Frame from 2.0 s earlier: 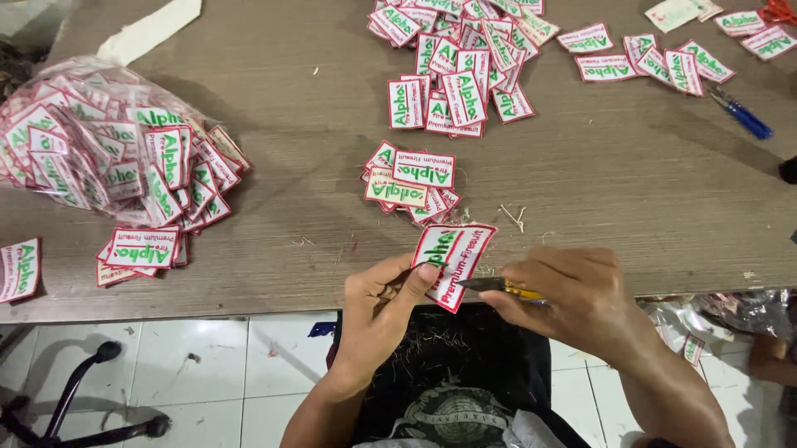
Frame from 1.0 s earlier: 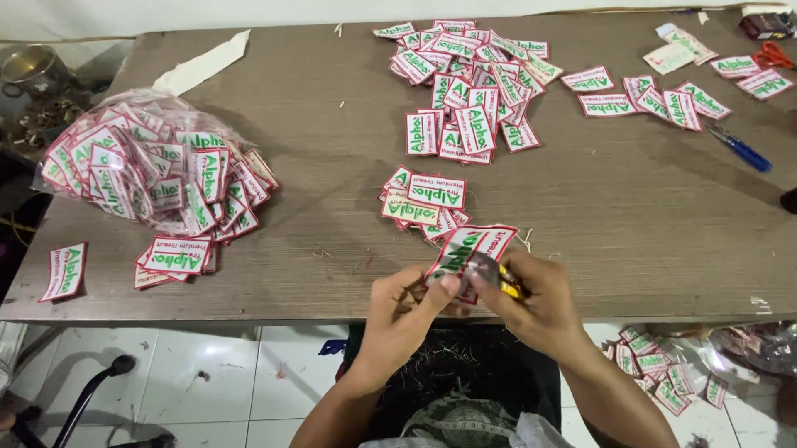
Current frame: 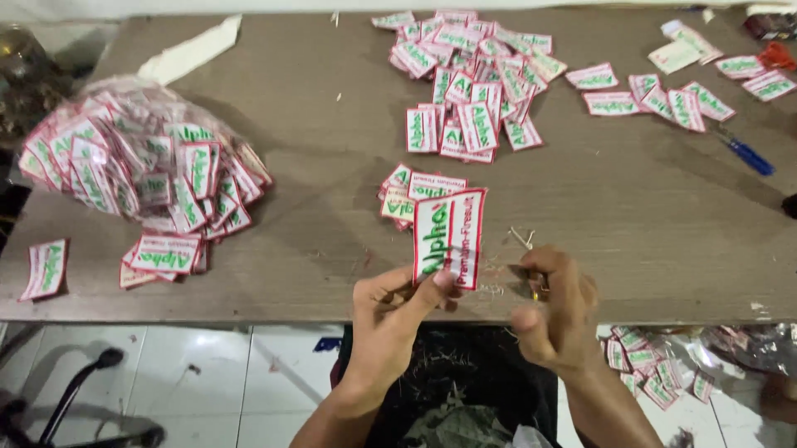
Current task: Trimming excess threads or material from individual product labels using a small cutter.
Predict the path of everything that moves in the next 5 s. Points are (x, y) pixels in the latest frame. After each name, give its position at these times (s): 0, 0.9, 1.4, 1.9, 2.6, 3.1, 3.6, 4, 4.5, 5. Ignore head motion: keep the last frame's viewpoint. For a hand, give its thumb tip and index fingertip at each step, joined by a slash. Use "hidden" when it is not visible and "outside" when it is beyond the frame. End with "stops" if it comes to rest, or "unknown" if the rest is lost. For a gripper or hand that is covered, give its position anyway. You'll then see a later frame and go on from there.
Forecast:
white Alpha label with red border: (448, 239) (472, 285) (459, 279) (480, 304) (450, 276) (468, 257) (460, 269) (476, 254) (477, 248) (485, 268)
yellow-handled thread snips: (536, 286) (537, 279) (506, 274) (532, 296) (529, 272) (552, 278) (541, 277) (561, 274) (561, 277) (523, 290)
left hand: (446, 279)/(453, 298) (473, 312)/(471, 277) (449, 284)/(462, 276) (471, 302)/(480, 309) (454, 268)/(450, 247) (469, 287)/(476, 267) (447, 263)/(441, 273) (414, 250)/(423, 215) (452, 258)/(462, 259) (473, 288)/(487, 269)
right hand: (522, 320)/(524, 273) (494, 265)/(522, 301) (492, 279)/(506, 256) (489, 278)/(496, 278) (489, 252)/(490, 259) (512, 262)/(514, 266) (499, 256)/(496, 268) (527, 254)/(521, 257) (560, 292)/(544, 265) (491, 299)/(531, 291)

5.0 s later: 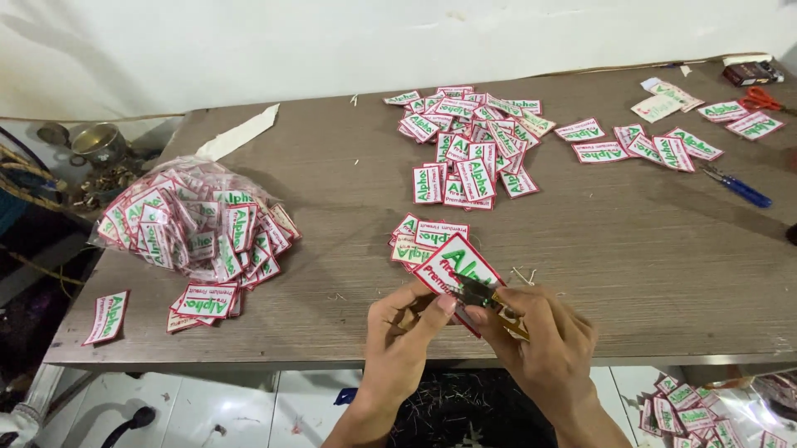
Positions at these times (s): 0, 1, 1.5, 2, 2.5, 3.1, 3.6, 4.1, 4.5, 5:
white Alpha label with red border: (461, 283) (481, 298) (459, 297) (452, 292) (438, 293) (430, 305) (436, 311) stops
yellow-handled thread snips: (498, 304) (543, 303) (537, 301) (510, 292) (510, 292) (486, 299) (488, 303) (494, 308) (491, 305) (485, 303)
left hand: (451, 298)/(464, 284) (466, 314)/(474, 298) (448, 311)/(445, 301) (456, 306)/(433, 294) (430, 293)/(430, 304) (433, 302)/(440, 303) (437, 301)/(434, 323) (436, 300)/(435, 323) (433, 301)/(440, 309) (442, 302)/(428, 335)
right hand: (472, 312)/(506, 305) (486, 315)/(505, 284) (499, 299)/(500, 309) (473, 287)/(488, 301) (499, 303)/(502, 271) (466, 297)/(481, 284) (466, 311)/(486, 287) (473, 318)/(493, 294) (470, 310)/(492, 290) (465, 309)/(490, 291)

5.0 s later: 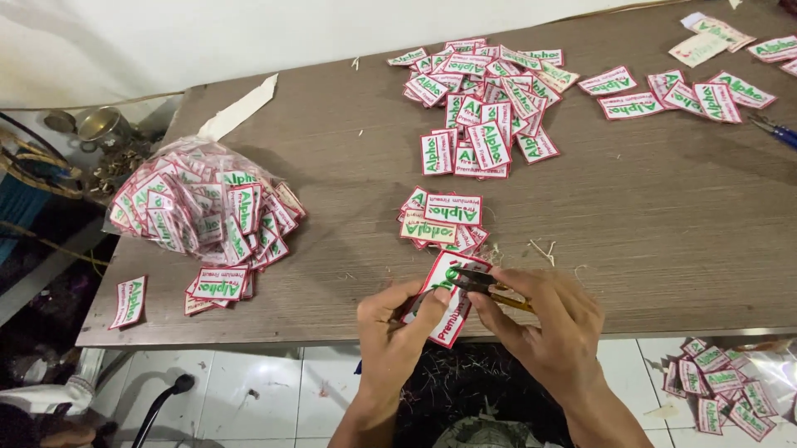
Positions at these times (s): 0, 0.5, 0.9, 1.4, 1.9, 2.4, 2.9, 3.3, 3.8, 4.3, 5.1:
white Alpha label with red border: (446, 296) (445, 300) (449, 301) (455, 294) (456, 297) (456, 294) (459, 299) (450, 290) (451, 295) (462, 302) (448, 290)
yellow-handled thread snips: (493, 289) (494, 293) (493, 297) (502, 298) (499, 306) (506, 306) (504, 304) (500, 297) (495, 301) (502, 309) (481, 304)
left hand: (446, 288)/(432, 324) (444, 292)/(445, 312) (448, 293)/(451, 312) (436, 293)/(453, 284) (441, 295)/(457, 301) (444, 296)/(440, 257) (442, 296)/(431, 248) (435, 286)/(419, 241) (435, 294)/(420, 249) (440, 305)/(426, 259) (433, 292)/(423, 257)
right hand: (471, 295)/(498, 275) (470, 305)/(493, 281) (474, 308)/(493, 292) (479, 307)/(505, 286) (477, 309)/(506, 298) (483, 311)/(514, 299) (481, 316)/(504, 292) (480, 309)/(506, 291) (473, 312)/(500, 293) (479, 318)/(499, 303) (460, 302)/(479, 296)

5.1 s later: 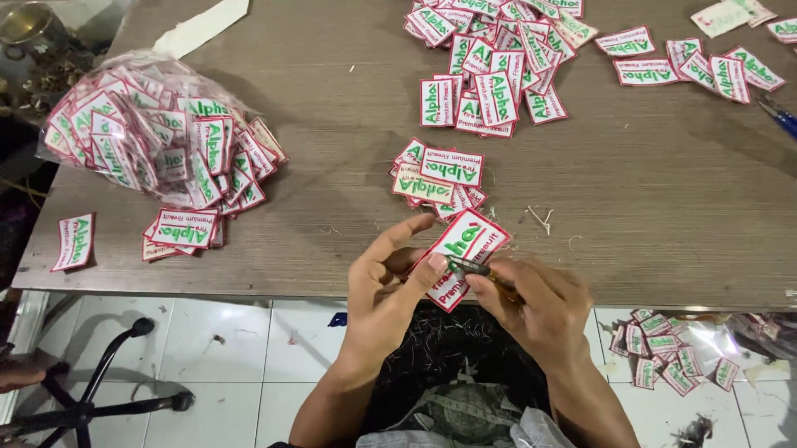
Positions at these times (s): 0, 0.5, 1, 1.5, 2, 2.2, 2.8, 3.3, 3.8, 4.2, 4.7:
white Alpha label with red border: (458, 259) (462, 261) (460, 263) (459, 272) (465, 275) (467, 274) (460, 293) (466, 293) (473, 291) (514, 261) (517, 259)
yellow-handled thread snips: (493, 276) (514, 266) (513, 271) (509, 282) (526, 272) (590, 252) (547, 283) (545, 274) (561, 277) (593, 255) (596, 256)
left hand: (443, 260)/(432, 220) (448, 264)/(437, 215) (448, 263)/(438, 212) (448, 267)/(434, 215) (457, 272)/(443, 218) (450, 268)/(433, 220) (481, 300)/(481, 268) (465, 272)/(447, 301) (474, 271)/(474, 279) (515, 386)/(522, 357) (531, 353)/(532, 339)
right hand: (470, 272)/(491, 267) (488, 276)/(517, 263) (484, 277)/(516, 264) (488, 283)/(506, 286) (484, 272)/(499, 255) (555, 235)/(548, 238) (502, 277)/(503, 283) (518, 282)/(518, 268) (504, 284)/(526, 246) (553, 236)/(552, 239) (561, 236)/(558, 241)

